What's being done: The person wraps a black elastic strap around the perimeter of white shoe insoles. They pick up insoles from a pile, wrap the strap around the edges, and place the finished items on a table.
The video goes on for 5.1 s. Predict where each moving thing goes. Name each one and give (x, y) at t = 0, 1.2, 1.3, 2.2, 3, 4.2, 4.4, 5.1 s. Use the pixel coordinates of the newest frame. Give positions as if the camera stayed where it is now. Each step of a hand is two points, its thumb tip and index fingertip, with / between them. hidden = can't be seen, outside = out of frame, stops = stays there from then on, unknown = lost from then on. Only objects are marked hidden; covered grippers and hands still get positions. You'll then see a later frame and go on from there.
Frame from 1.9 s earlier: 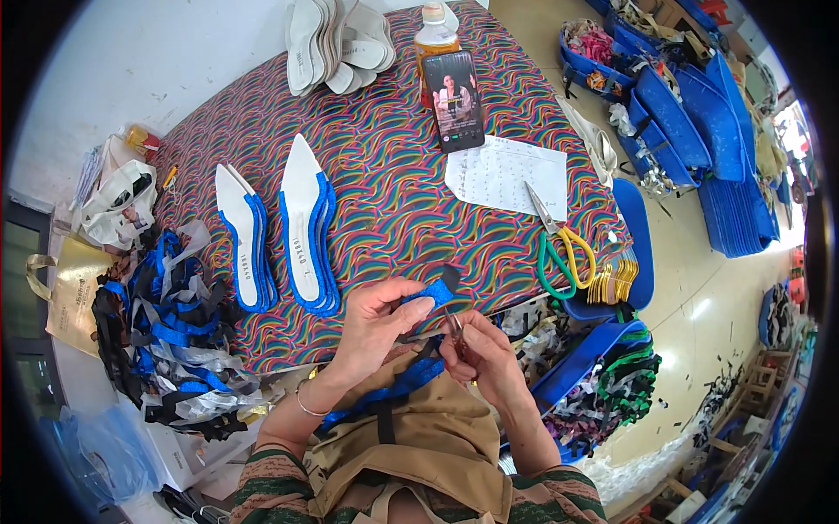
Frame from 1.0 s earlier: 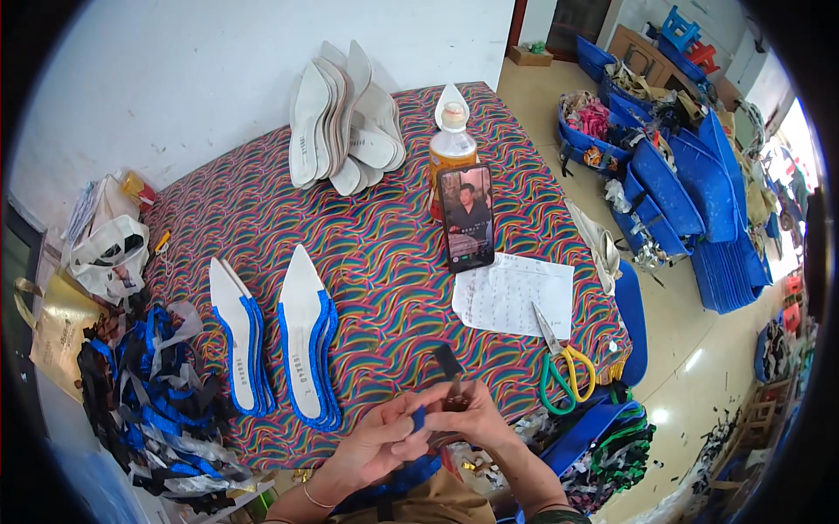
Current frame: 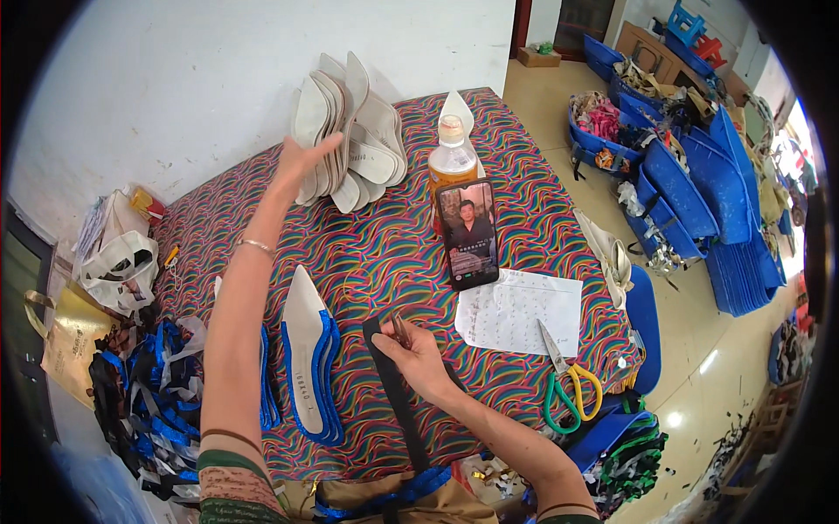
blue and black edging strap: (397, 397) (402, 396) (403, 394) (465, 419) (397, 363) (420, 347) (426, 347) (401, 346)
small thread snips: (400, 329) (406, 325) (410, 322) (512, 315) (405, 259) hidden hidden hidden
white pointed insole: (309, 128) (307, 151) (317, 156) (399, 383) (398, 402) stops
white pointed insole: hidden hidden (336, 171) hidden (417, 419) stops
stack of white insoles: (332, 128) (332, 128) (332, 128) (332, 128) (314, 170) (252, 171) (228, 169) (188, 190)
small bunch of white insoles: hidden hidden hidden hidden hidden (273, 185) (249, 193) (253, 192)
left hand: (336, 139)/(300, 135) (320, 163)/(306, 156) (325, 168)/(319, 160) (406, 402)/(402, 369) (308, 207)/(283, 189) (230, 186)/(254, 161) (179, 178)/(203, 168) (172, 206)/(174, 195)
right hand: (378, 337)/(385, 345) (384, 336)/(387, 341) (386, 332)/(387, 335) (492, 330)/(479, 324) (374, 266)/(368, 278) (390, 245)/(390, 228) (399, 247)/(399, 226) (341, 256)/(343, 247)

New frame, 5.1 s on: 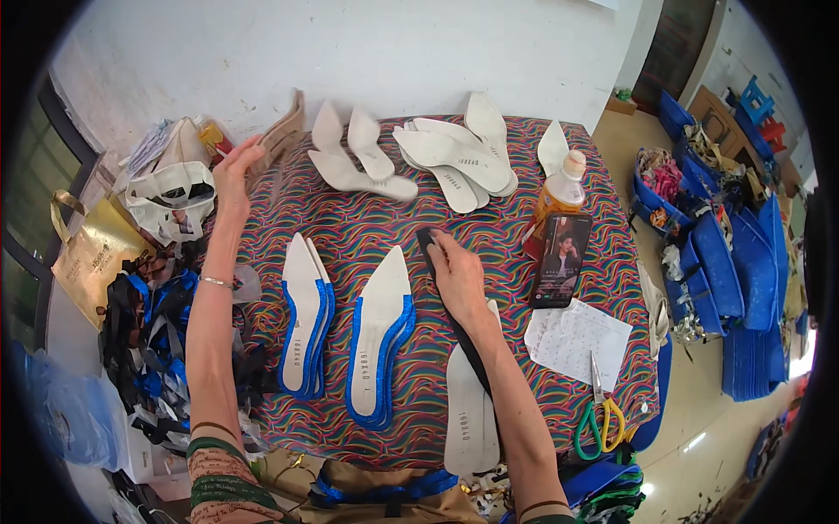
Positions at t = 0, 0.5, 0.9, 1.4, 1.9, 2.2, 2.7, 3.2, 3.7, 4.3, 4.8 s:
blue and black edging strap: (468, 347) (481, 355) (480, 357) (482, 358) (479, 331) (475, 333) (470, 341) (471, 334) (476, 339) (487, 323) (486, 334)
small thread snips: hidden (491, 241) (512, 237) (522, 237) hidden hidden hidden hidden hidden hidden hidden
white pointed insole: hidden hidden hidden hidden hidden hidden hidden hidden hidden (422, 164) (376, 180)
stack of white insoles: (278, 138) (293, 169) stops
loose pile of white insoles: (452, 157) (452, 157) (436, 150) (445, 155) (444, 166) (442, 171) (440, 165) (444, 178) (443, 188) (447, 199) (437, 188)
left hand: (257, 148)/(260, 139) (372, 167)/(364, 144) (484, 192)/(504, 169) (467, 220)/(487, 194) (436, 232)/(463, 206) (435, 228)/(453, 196) (432, 224)/(452, 201) (468, 156)/(415, 128) (466, 178)/(432, 127) (439, 168)/(425, 137) (394, 169)/(363, 116)
right hand: (433, 247)/(435, 239) (479, 233)/(469, 234) (496, 236)/(490, 236) (497, 230)/(494, 236) (473, 228)/(474, 224) (469, 228)/(471, 225) (463, 239)/(462, 225) (467, 237)/(467, 230) (466, 235)/(468, 233) (476, 193)/(478, 188) (500, 198)/(502, 194)

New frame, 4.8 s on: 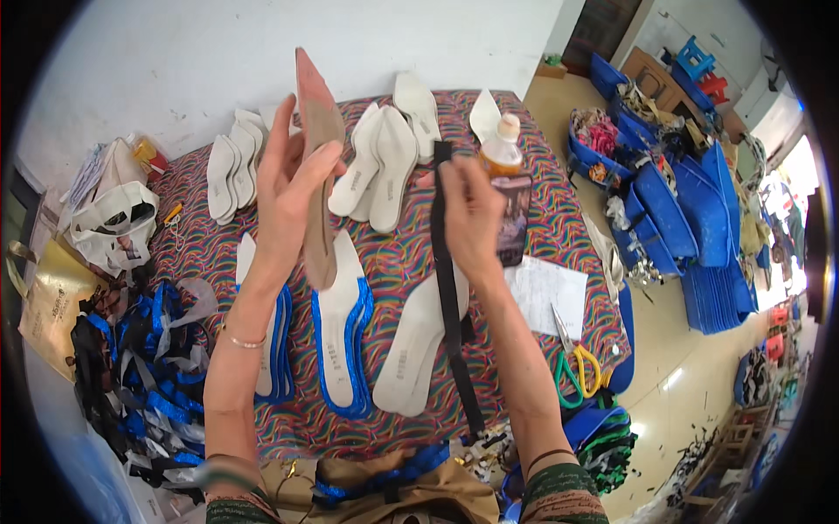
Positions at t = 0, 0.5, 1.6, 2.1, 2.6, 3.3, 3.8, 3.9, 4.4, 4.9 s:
blue and black edging strap: (448, 301) (616, 486) (463, 426) (466, 452) (463, 452) (469, 487) (496, 473) (503, 473) (459, 479) (442, 478)
small thread snips: hidden hidden (487, 411) (501, 420) (489, 439) (507, 492) (571, 442) (575, 449) (497, 478) (492, 486)
white pointed insole: (410, 341) (410, 341) (437, 361) (433, 408) (322, 347) (427, 452) (417, 506) (426, 508) (410, 523) (394, 514)
white pointed insole: (425, 364) hidden (451, 375) (458, 421) (418, 363) stops
white pointed insole: (320, 164) (505, 317) (512, 341) stops
left hand: (337, 150)/(301, 103) (520, 377)/(499, 315) (424, 367)/(422, 352) (447, 461)/(443, 427) (220, 360)/(271, 325) (433, 417)/(432, 396) (424, 480)/(429, 462) (432, 482)/(437, 468) (417, 502)/(424, 487) (398, 492)/(404, 477)
right hand: (444, 168)/(444, 164) (749, 457)/(751, 436) (459, 412)/(466, 399) (473, 414)/(472, 414) (463, 432)/(463, 429) (470, 489)/(467, 476) (549, 439)/(560, 425) (559, 447)/(572, 429) (473, 480)/(485, 457) (459, 477)/(463, 472)

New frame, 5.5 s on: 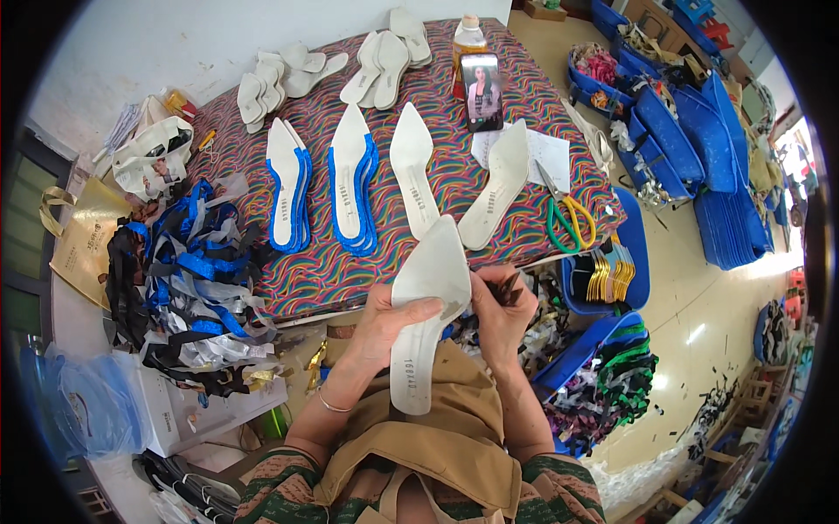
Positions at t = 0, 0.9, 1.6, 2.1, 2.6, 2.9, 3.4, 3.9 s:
blue and black edging strap: (461, 318) (435, 270) (434, 289) (436, 285) (430, 273) (435, 283) (421, 259) (391, 276)
small thread snips: (507, 290) (484, 275) (474, 285) (482, 253) (453, 295) (447, 310) (442, 294) (420, 331)
white pointed insole: (425, 312) (389, 299) (395, 298) (398, 302) (384, 282) (398, 286) (390, 263) (361, 251)
left hand: (433, 301)/(442, 290) (382, 270)/(427, 264) (404, 282)/(411, 274) (408, 284)/(415, 277) (394, 261)/(402, 253) (402, 267)/(413, 252) (394, 250)/(404, 230) (364, 262)/(383, 251)
right hand: (470, 276)/(475, 280) (442, 269)/(440, 259) (441, 264)/(439, 251) (434, 268)/(443, 269) (428, 291)/(424, 279) (423, 307)/(416, 300) (414, 282)/(424, 303) (398, 317)/(399, 308)

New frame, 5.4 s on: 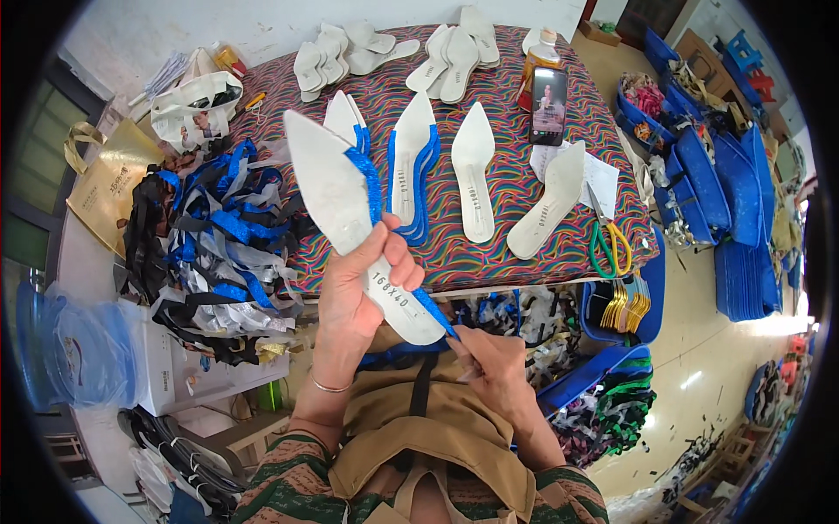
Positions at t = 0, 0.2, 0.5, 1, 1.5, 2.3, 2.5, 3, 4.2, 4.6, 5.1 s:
blue and black edging strap: (422, 299) (426, 293) (418, 278) (438, 317) (455, 327) (423, 220) (410, 205) (365, 167) (263, 349) (234, 312) (218, 294)
small thread snips: hidden hidden (494, 334) hidden hidden (505, 326) (500, 334) (488, 295) (332, 347) (319, 325) (373, 290)
white pointed insole: (357, 233) (357, 242) (362, 254) (407, 325) (397, 314) (430, 311) (424, 314) (412, 291) (266, 345) (291, 349) (298, 339)
left hand: (375, 227)/(393, 220) (358, 219)/(376, 218) (416, 273)/(426, 265) (436, 332)/(455, 289) (380, 313)/(407, 294) (446, 264)/(469, 252) (432, 245)/(455, 249) (444, 279)/(463, 262) (246, 305)/(254, 301) (267, 314)/(274, 316) (288, 309)/(302, 304)
right hand: (454, 347)/(455, 333) (453, 345)/(453, 334) (464, 314)/(463, 310) (469, 325)/(463, 310) (493, 341)/(488, 331) (459, 322)/(461, 318) (456, 331)/(458, 323) (448, 291)/(443, 275) (340, 344)/(331, 348) (333, 328)/(324, 339) (368, 288)/(357, 313)

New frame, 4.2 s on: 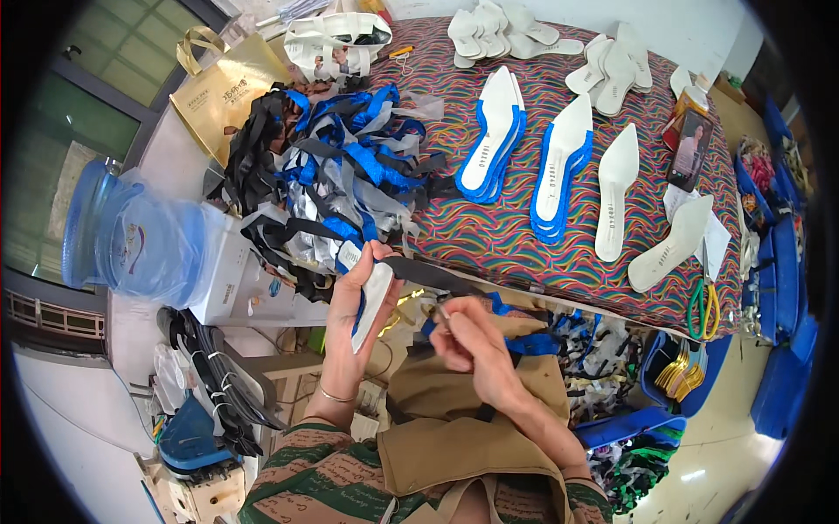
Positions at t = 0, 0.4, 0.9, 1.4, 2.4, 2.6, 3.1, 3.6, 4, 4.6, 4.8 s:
blue and black edging strap: (364, 299) (346, 251) (337, 227) (407, 193) (552, 273) (552, 284) (557, 292) (600, 258) (575, 272) (549, 245) (528, 226)
small thread snips: (444, 318) (435, 292) (502, 273) (531, 321) hidden hidden (617, 293) (644, 241) (619, 272) (590, 303) (590, 321)
white pointed insole: (370, 295) (396, 307) (411, 299) (460, 291) (524, 338) (531, 338) (546, 334) (569, 302) (550, 316) (558, 146) (555, 154)
left hand: (362, 248)/(372, 246) (384, 264)/(390, 268) (413, 266)/(427, 265) (495, 293)/(509, 286) (536, 358)/(542, 348) (537, 355)/(542, 343) (542, 349)/(545, 341) (562, 309)/(603, 335) (556, 299)/(577, 326) (548, 167)/(554, 170) (544, 169)/(534, 155)
right hand: (456, 317)/(442, 319) (449, 299)/(435, 307) (498, 269)/(478, 291) (503, 321)/(500, 302) (570, 286)/(585, 298) (573, 287)/(587, 301) (587, 279)/(604, 306) (636, 231)/(612, 252) (614, 263)/(604, 280) (571, 293)/(557, 310) (576, 310)/(564, 323)

